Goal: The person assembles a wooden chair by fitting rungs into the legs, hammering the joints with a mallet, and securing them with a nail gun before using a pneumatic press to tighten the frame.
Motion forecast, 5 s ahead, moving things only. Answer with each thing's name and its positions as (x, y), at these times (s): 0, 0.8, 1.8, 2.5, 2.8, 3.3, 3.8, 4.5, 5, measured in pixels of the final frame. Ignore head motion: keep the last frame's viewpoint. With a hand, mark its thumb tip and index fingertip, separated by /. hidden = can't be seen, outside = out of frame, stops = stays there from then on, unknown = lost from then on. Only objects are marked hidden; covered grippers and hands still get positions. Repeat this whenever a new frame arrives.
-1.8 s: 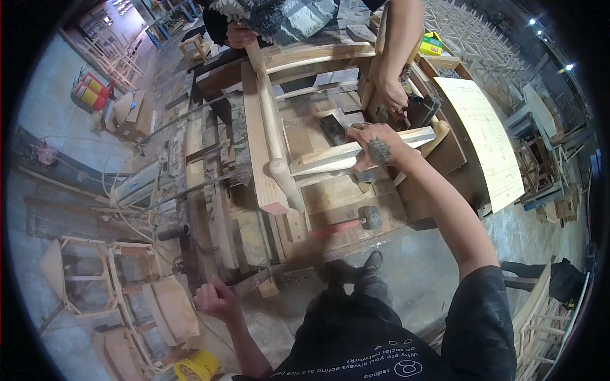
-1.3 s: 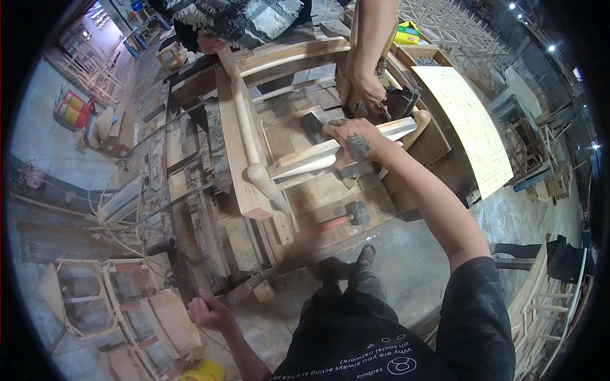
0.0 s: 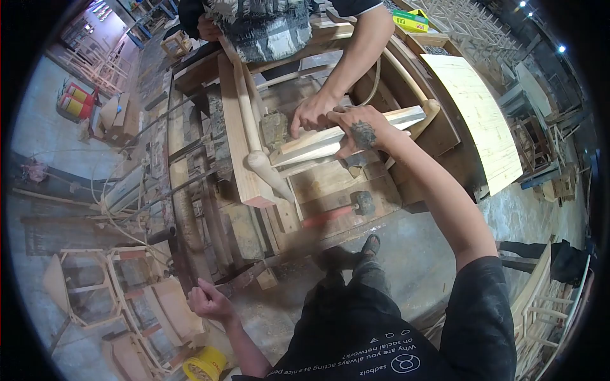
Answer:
curved wooden slat: (345, 133) (346, 132) (367, 128) (369, 125) (365, 125) (362, 130) (378, 121) (469, 121) (486, 116)
left hand: (199, 279)/(209, 292) (198, 280)/(209, 295) (346, 143)/(342, 123) (382, 141)/(376, 115) (384, 140)/(375, 116) (383, 139)/(372, 117) (386, 129)/(377, 117) (482, 101)/(469, 95) (476, 142)/(465, 138)
right hand: (342, 155)/(336, 123) (341, 156)/(338, 122) (373, 167)/(382, 139) (355, 140)/(351, 128) (368, 168)/(368, 150) (525, 208)/(533, 199) (537, 186)/(542, 180) (528, 193)/(531, 186) (532, 189)/(535, 182)

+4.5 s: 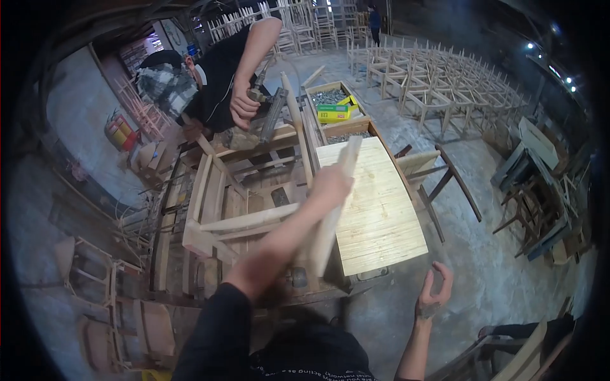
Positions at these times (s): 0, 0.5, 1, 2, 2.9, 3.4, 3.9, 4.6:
curved wooden slat: (335, 203) (366, 194) stops
left hand: (351, 180)/(338, 178) (327, 222)/(319, 220) (179, 288)/(185, 295) (141, 278)/(143, 280) stops
right hand: (433, 273)/(438, 265) (436, 268)/(441, 259) (294, 328)/(268, 322) (254, 320)/(259, 310) (285, 346)/(300, 348) (289, 348)/(303, 348) (230, 247)/(227, 233) (247, 246)/(242, 217)

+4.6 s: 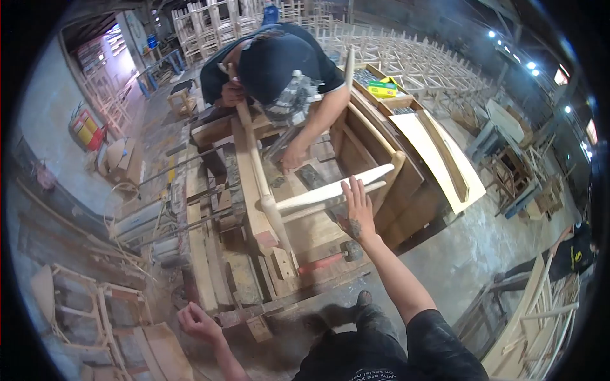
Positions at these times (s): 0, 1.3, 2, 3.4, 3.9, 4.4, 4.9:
left hand: (190, 303)/(192, 308) (191, 302)/(193, 307) (191, 303)/(193, 307) (192, 303)/(194, 308) (194, 298)/(194, 304) (201, 293)/(199, 300) (201, 295)/(197, 300)
right hand: (341, 217)/(346, 182) (340, 216)/(348, 182) (339, 216)/(348, 181) (352, 205)/(351, 173) (341, 194)/(341, 187) stops

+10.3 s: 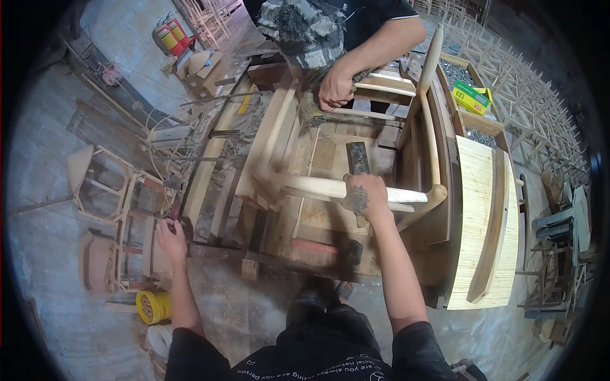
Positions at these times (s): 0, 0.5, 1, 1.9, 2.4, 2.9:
left hand: (175, 221)/(171, 224) (176, 222)/(171, 224) (176, 222)/(172, 224) (178, 218)/(158, 214) (173, 210)/(160, 207) (163, 207)/(161, 208)

